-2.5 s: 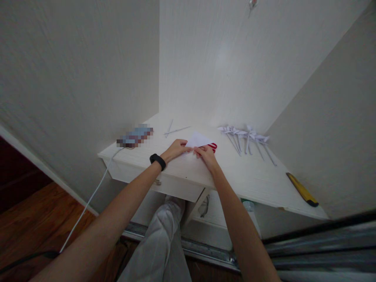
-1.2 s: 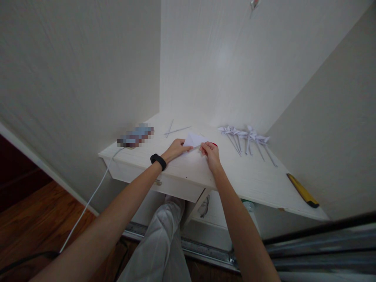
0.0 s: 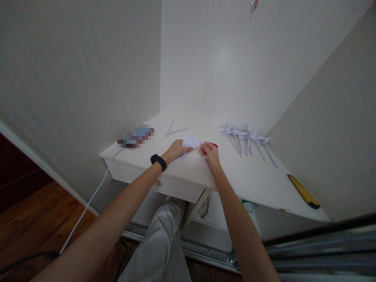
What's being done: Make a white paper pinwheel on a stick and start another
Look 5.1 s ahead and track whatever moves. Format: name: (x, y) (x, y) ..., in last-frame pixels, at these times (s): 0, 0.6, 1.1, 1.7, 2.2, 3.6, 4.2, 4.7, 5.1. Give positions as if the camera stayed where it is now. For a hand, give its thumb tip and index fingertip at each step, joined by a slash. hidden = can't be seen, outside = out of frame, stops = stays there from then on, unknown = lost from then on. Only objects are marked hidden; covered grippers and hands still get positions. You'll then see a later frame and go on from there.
partly rolled white paper sheet: (192, 143) (193, 144) (196, 141) (200, 140) (202, 140) (205, 139) (204, 140) (200, 141) (201, 141)
right hand: (202, 144)/(202, 148) (195, 148)/(198, 151) (199, 145)/(200, 150) (200, 144)/(200, 151) (200, 145)/(200, 151) (200, 147)/(201, 151) (199, 146)/(200, 151) (195, 150)/(196, 153) (195, 149)/(196, 155)

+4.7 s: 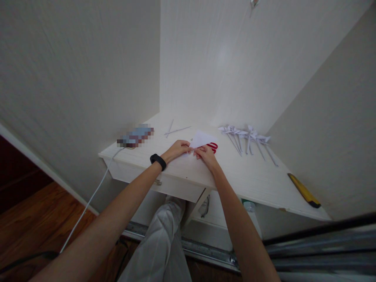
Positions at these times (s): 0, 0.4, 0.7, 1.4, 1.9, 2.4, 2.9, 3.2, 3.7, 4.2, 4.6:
right hand: (195, 150)/(196, 152) (195, 148)/(196, 154) (198, 146)/(199, 152) (198, 146)/(199, 152) (199, 145)/(200, 152) (195, 147)/(198, 152) (197, 146)/(199, 150) (195, 147)/(198, 151) (197, 146)/(200, 150) (198, 144)/(200, 149) (200, 143)/(202, 148)

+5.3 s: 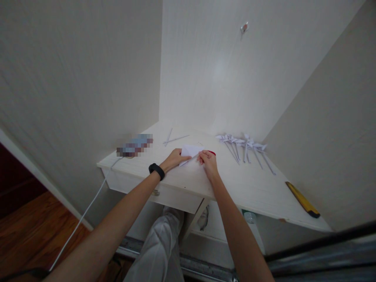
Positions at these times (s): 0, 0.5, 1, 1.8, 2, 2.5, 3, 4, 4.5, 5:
right hand: (199, 152)/(199, 156) (204, 150)/(202, 154) (193, 156)/(196, 160) (198, 152)/(199, 157) (199, 152)/(201, 157) (193, 156)/(196, 159) (196, 154)/(198, 158) (197, 153)/(199, 157) (201, 152)/(201, 156) (204, 151)/(203, 154)

